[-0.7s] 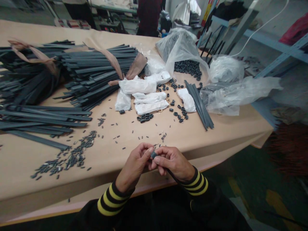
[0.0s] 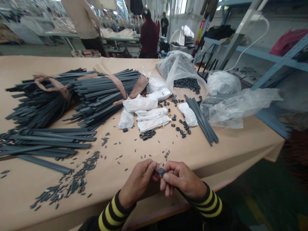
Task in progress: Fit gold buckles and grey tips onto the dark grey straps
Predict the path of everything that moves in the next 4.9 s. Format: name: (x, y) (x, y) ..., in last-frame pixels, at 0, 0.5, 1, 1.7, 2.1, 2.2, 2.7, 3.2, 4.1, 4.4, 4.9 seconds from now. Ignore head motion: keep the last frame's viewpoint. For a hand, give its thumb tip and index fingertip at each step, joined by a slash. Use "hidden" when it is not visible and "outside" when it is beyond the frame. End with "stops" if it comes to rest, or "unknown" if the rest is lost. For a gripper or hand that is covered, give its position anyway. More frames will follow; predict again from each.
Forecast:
dark grey strap: (174, 187) (182, 178) (176, 169) (179, 178) (177, 176) (175, 173) (195, 165) (197, 168) (187, 164) (185, 165) (188, 176)
grey keeper loop: hidden (146, 137) (156, 153) (163, 162) (165, 163) hidden hidden hidden (184, 156) (181, 158) hidden
gold buckle: hidden hidden hidden hidden hidden hidden hidden hidden (172, 153) (170, 154) (165, 155)
left hand: (155, 162)/(156, 171) (147, 139)/(148, 139) (157, 153)/(155, 155) (164, 164)/(162, 158) (169, 164)/(168, 167) (166, 160)/(167, 162) (166, 131)/(167, 131) (166, 140)/(165, 143) (174, 153)/(172, 150) (171, 157)/(173, 156) (166, 155)/(166, 152)
right hand: (164, 175)/(162, 177) (167, 155)/(166, 161) (166, 158)/(166, 166) (168, 166)/(171, 175) (166, 161)/(165, 162) (167, 161)/(167, 164) (188, 145)/(185, 150) (187, 146)/(185, 150) (174, 153)/(173, 155) (171, 157)/(171, 158) (178, 167)/(169, 163)

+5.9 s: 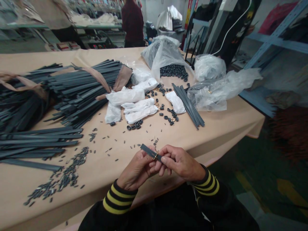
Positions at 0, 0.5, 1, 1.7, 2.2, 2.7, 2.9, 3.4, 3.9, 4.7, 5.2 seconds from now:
dark grey strap: (169, 166) (169, 165) (170, 160) (171, 160) (170, 161) (171, 158) (169, 163) (169, 163) (168, 163) (170, 140) (167, 139)
gold buckle: (156, 157) (155, 155) (155, 154) (156, 157) (157, 157) (158, 155) (156, 163) (153, 164) (149, 156) (143, 146) (142, 146)
left hand: (157, 154)/(155, 156) (159, 154)/(157, 158) (153, 153)/(156, 156) (155, 155)/(156, 159) (156, 156)/(157, 156) (153, 160)/(157, 156) (155, 163)/(158, 157) (153, 166)/(152, 168) (151, 154)/(149, 160) (149, 146)/(148, 153) (149, 145)/(148, 151)
right hand: (160, 160)/(158, 161) (156, 159)/(161, 160) (158, 158)/(157, 154) (158, 159)/(158, 159) (156, 160)/(158, 161) (157, 159)/(161, 161) (154, 170)/(161, 171) (155, 169)/(159, 171) (154, 164)/(156, 167) (167, 117)/(169, 120) (165, 117)/(166, 115)

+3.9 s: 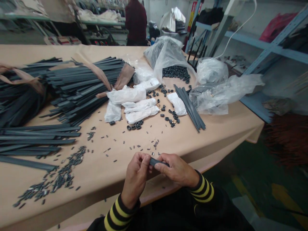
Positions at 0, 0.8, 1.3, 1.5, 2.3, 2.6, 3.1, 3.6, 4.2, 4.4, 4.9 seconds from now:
dark grey strap: (168, 166) (171, 142) (169, 142) (167, 141) (172, 138) (169, 134) (169, 133) (166, 129) (164, 127) (166, 129) (166, 130)
grey keeper loop: hidden (163, 144) (161, 143) (161, 142) (157, 141) (157, 138) (156, 137) (155, 135) (157, 132) (159, 134) (159, 135)
gold buckle: (149, 159) (144, 148) (142, 148) (142, 147) (140, 147) (140, 149) (140, 149) hidden hidden hidden (143, 145)
grey tip loop: hidden hidden (164, 117) (163, 120) (158, 137) (155, 146) (152, 145) (151, 148) (150, 151) (149, 152) (149, 156)
left hand: (152, 157)/(150, 162) (150, 148)/(149, 155) (150, 147)/(149, 153) (150, 147)/(149, 153) (147, 147)/(147, 152) (146, 148)/(145, 153) (147, 148)/(146, 152) (145, 145)/(147, 148) stops
right hand: (155, 167)/(157, 170) (169, 119)/(170, 122) (167, 118)/(167, 117) (165, 117)/(165, 118) (155, 146)/(157, 148) (156, 145)/(157, 145) (153, 145)/(153, 144) (153, 149)/(152, 146) (150, 153)/(151, 150) (148, 157)/(152, 155) (148, 160)/(152, 156)

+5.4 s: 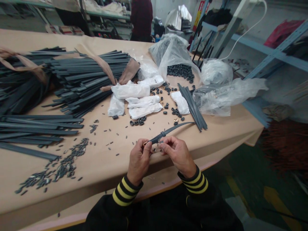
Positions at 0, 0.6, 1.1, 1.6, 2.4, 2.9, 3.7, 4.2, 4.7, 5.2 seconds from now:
dark grey strap: (171, 129) (170, 131) (169, 131) (169, 131) (169, 133) (174, 152) (171, 152) stops
grey keeper loop: (163, 133) (163, 136) (161, 136) (161, 136) (161, 138) (165, 151) (161, 151) (159, 151) (159, 151) (158, 149)
grey tip loop: (159, 144) (157, 144) (154, 145) (153, 146) (150, 147) (156, 149) (152, 149) stops
left hand: (151, 143)/(151, 145) (152, 146)/(152, 148) (152, 146)/(152, 149) (149, 144)/(152, 152) (153, 149)/(155, 147) (153, 148)/(154, 152) (158, 150)/(156, 154) (158, 150)/(156, 155) (158, 148)/(156, 153) (156, 149)/(155, 150)
right hand: (160, 146)/(163, 147) (160, 145)/(160, 141) (155, 147)/(157, 144) (155, 147)/(152, 143) (154, 151)/(150, 151) (167, 151)/(172, 154) (163, 152)/(167, 158) (161, 154)/(169, 157) (162, 153)/(166, 158) (160, 152)/(166, 156)

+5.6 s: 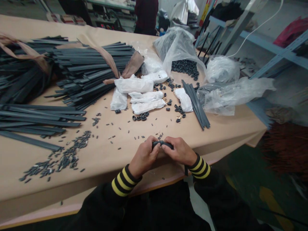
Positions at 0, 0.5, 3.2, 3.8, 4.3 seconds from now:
dark grey strap: (172, 147) (177, 137) hidden hidden hidden
left hand: (159, 144)/(158, 146) (156, 141)/(155, 143) (121, 128)/(121, 124) (147, 138)/(148, 134) (147, 138)/(148, 134)
right hand: (163, 147)/(165, 148) (160, 143)/(159, 141) (199, 114)/(199, 115) (198, 117)/(198, 118) (193, 115)/(193, 117)

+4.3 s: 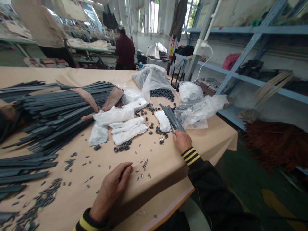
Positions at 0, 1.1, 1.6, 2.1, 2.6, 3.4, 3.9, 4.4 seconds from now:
dark grey strap: (173, 121) (147, 192) (146, 196) (155, 204) (159, 196) (159, 190) (155, 197) (155, 198)
left hand: (131, 170)/(132, 166) (115, 163)/(122, 162) (127, 178)/(130, 180) (131, 171)/(135, 175) (129, 169)/(129, 173) (124, 167)/(123, 169) (125, 169)/(123, 177) (128, 168)/(126, 178)
right hand: (175, 134)/(175, 136) (160, 200)/(159, 200) (164, 169)/(161, 173) (146, 196)/(151, 204) (146, 190)/(146, 191) (151, 180)/(145, 187) (135, 183)/(136, 193) (134, 182)/(132, 184)

